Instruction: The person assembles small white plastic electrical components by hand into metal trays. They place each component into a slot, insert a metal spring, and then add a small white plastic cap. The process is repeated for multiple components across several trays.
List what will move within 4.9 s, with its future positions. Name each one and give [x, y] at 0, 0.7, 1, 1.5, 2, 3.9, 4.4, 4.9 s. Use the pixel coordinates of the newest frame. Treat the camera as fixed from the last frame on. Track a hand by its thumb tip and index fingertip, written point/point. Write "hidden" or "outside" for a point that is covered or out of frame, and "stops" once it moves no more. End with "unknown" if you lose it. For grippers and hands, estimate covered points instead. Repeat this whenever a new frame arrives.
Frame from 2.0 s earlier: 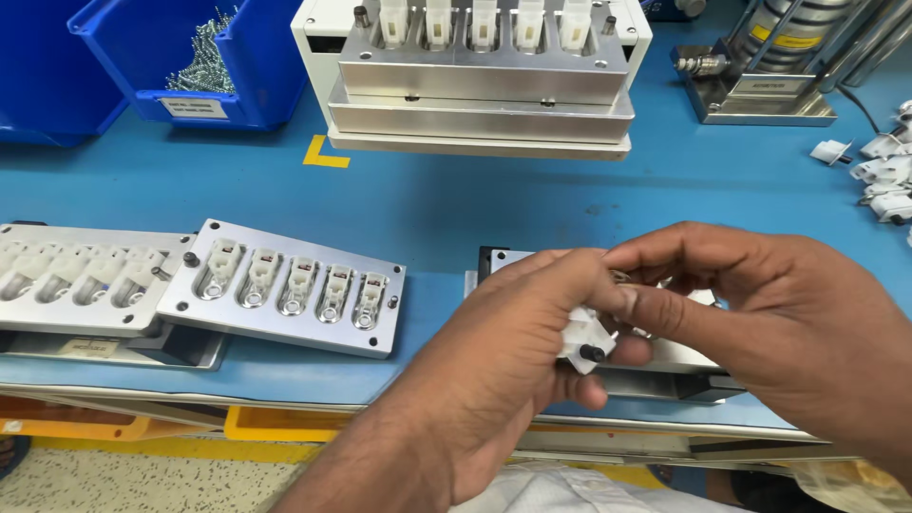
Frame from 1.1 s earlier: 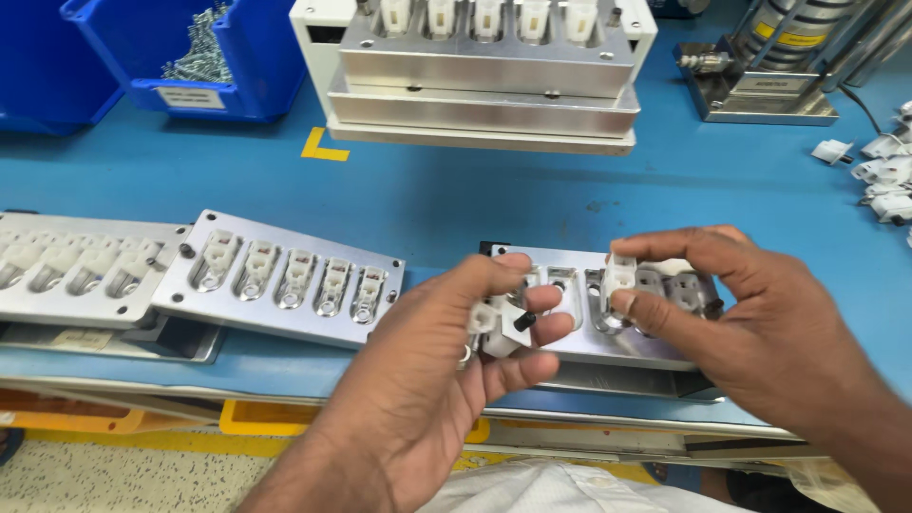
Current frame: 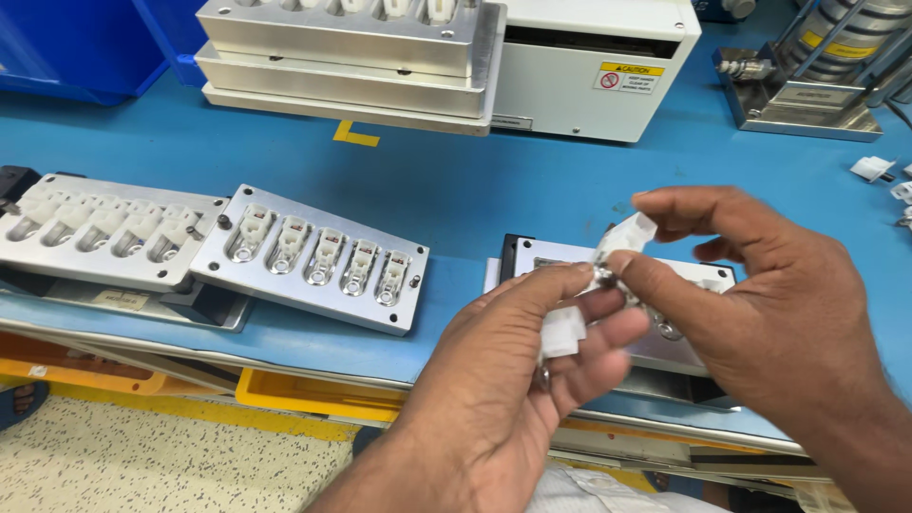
white plastic component: [623, 242] [566, 12] stops
white plastic component: [560, 335] [607, 232] [672, 273] outside stops
five-slot metal tray: [634, 311] [634, 311] [634, 311] outside outside [620, 35] stops
five-slot metal tray: [349, 21] [349, 21] [349, 21] outside outside outside stops
left hand: [580, 259]/[603, 272] [549, 195]/[546, 209] [600, 166]/[575, 175] [780, 61]/outside outside [742, 129]/[701, 141] [857, 146]/[815, 152] outside
right hand: [638, 273]/[655, 222] [617, 263]/[625, 216] [680, 295]/[684, 262] outside outside unknown

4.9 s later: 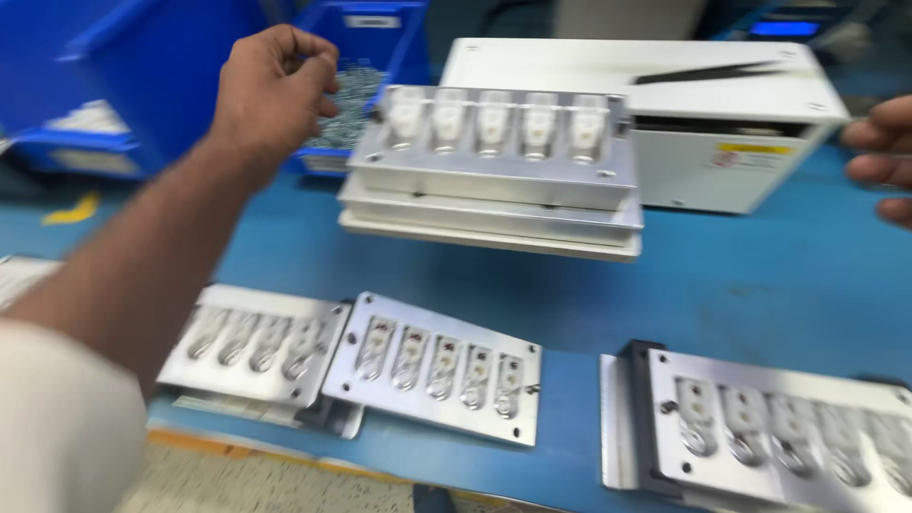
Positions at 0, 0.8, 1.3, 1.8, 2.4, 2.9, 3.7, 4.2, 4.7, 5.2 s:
bunch of metal springs: hidden [382, 66] [326, 31] [434, 166] outside outside [880, 379] [855, 314] [862, 297] [883, 339]
small metal spring: hidden hidden hidden hidden hidden hidden hidden outside [897, 374] hidden
left hand: [339, 60]/[339, 60] [410, 57]/[391, 64] outside unknown
right hand: outside/[888, 132] outside outside outside outside outside outside outside outside outside

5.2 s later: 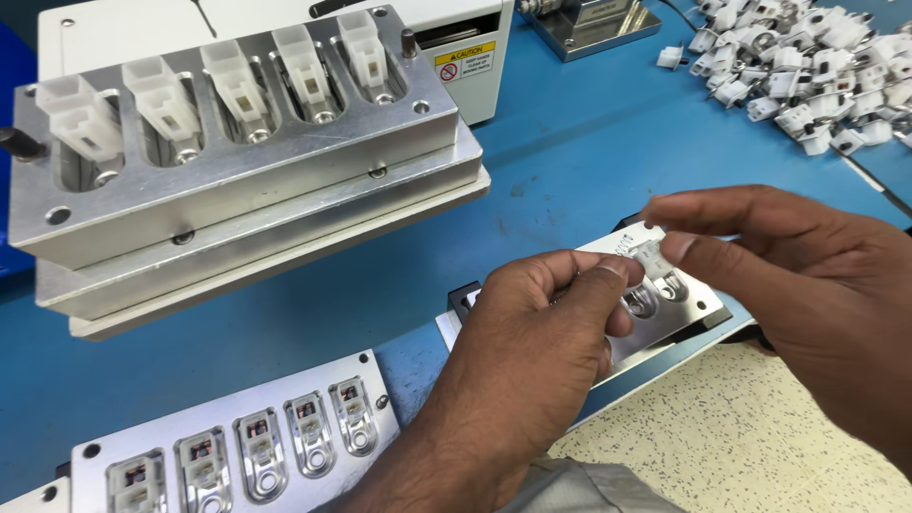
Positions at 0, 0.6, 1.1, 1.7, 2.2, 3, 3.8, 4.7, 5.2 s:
bunch of metal springs: [627, 249] [571, 321] [535, 314] [538, 285] [469, 302] [478, 281] [451, 288] [423, 287] [408, 287]
small metal spring: hidden hidden hidden hidden hidden hidden [569, 284] [549, 298] hidden
left hand: [625, 270]/[641, 311] [583, 328]/[601, 311] [541, 286]/[552, 266] [547, 275]/[544, 245] [492, 294]/[480, 266] [494, 286]/[493, 259] [478, 281]/[482, 277] [486, 312]/[508, 346] [404, 294]/[421, 285]
right hand: [685, 263]/[669, 232] [661, 258]/[661, 247] [641, 276]/[629, 237] [615, 282]/[614, 251] [623, 277]/[628, 265] [618, 296]/[610, 271] [603, 290]/[607, 273] [580, 302]/[578, 282] [558, 316]/[557, 293]

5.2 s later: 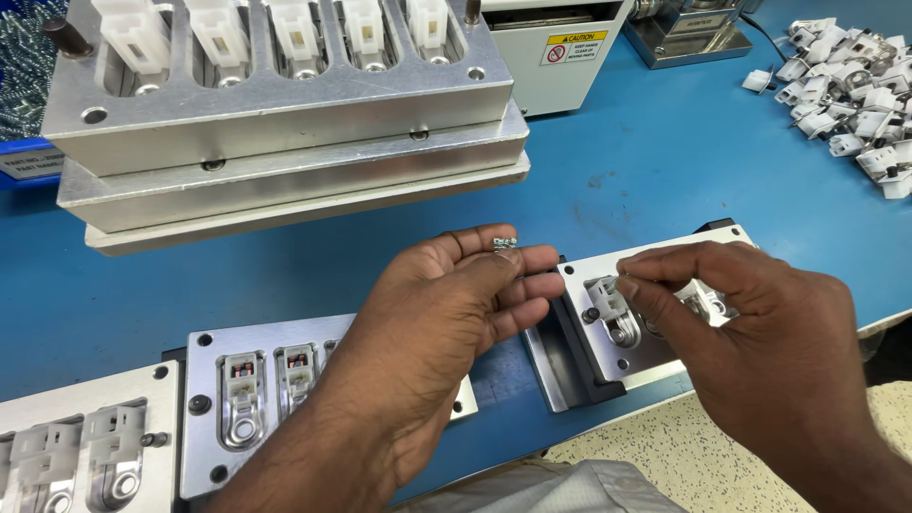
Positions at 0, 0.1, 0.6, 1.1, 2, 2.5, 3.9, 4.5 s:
bunch of metal springs: [503, 245] [509, 247] [557, 242] [465, 266] [376, 268] [331, 235] [240, 203] [165, 184]
small metal spring: hidden hidden [575, 242] [569, 112] outside hidden hidden hidden
left hand: [505, 248]/[509, 248] [507, 248]/[512, 248] [564, 258]/[570, 248] [475, 275]/[496, 266] [371, 291]/[413, 306] [329, 238]/[392, 266] [233, 228]/[313, 215] [115, 226]/[179, 119]
right hand: [640, 299]/[640, 278] [637, 304]/[637, 284] [622, 282]/[614, 254] [599, 111]/[598, 109] outside outside outside [374, 88]/[361, 85]

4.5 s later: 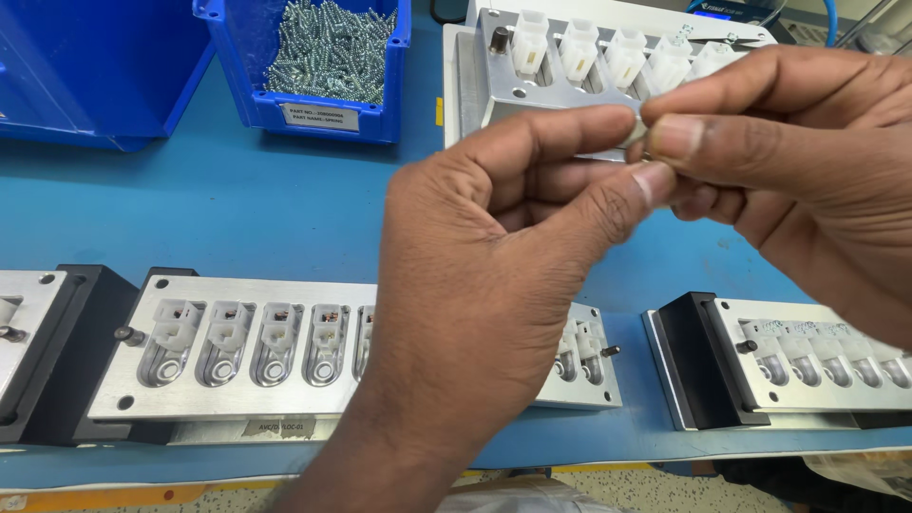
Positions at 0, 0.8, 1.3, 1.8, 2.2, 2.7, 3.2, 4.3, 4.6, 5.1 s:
bunch of metal springs: [641, 157] [623, 87] [583, 81] [596, 74] outside hidden hidden hidden hidden hidden
small metal spring: hidden [640, 79] [640, 22] [634, 31] stops
left hand: [649, 174]/[632, 120] [604, 110]/[598, 68] [583, 119]/[581, 82] [590, 106]/[604, 71] outside/[617, 24] outside/[356, 25] [378, 100]/[356, 69] outside outside outside
right hand: [691, 126]/[666, 122] [664, 89]/[645, 50] [664, 6]/[644, 2] [658, 28]/[641, 18] [701, 40]/[656, 15] [620, 23]/[613, 29] [615, 28]/[607, 26] [614, 43]/[613, 48] outside/[630, 4] unknown

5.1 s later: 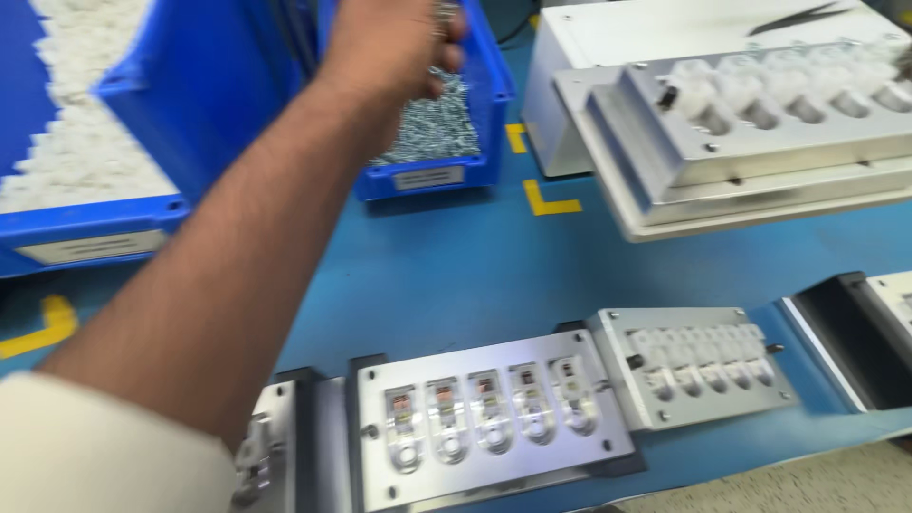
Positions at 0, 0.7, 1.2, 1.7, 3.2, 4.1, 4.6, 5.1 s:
bunch of metal springs: [446, 20] hidden hidden outside [672, 204] [707, 178] [840, 243] [789, 285]
small metal spring: hidden hidden hidden hidden [783, 23] [768, 52] stops
small metal spring: hidden hidden hidden hidden hidden hidden [836, 233] [876, 255]
left hand: outside/[456, 10] outside outside/[839, 11] outside [700, 146]/[724, 152] [757, 163]/[754, 172] [847, 207]/[852, 296] [765, 270]/[773, 330]

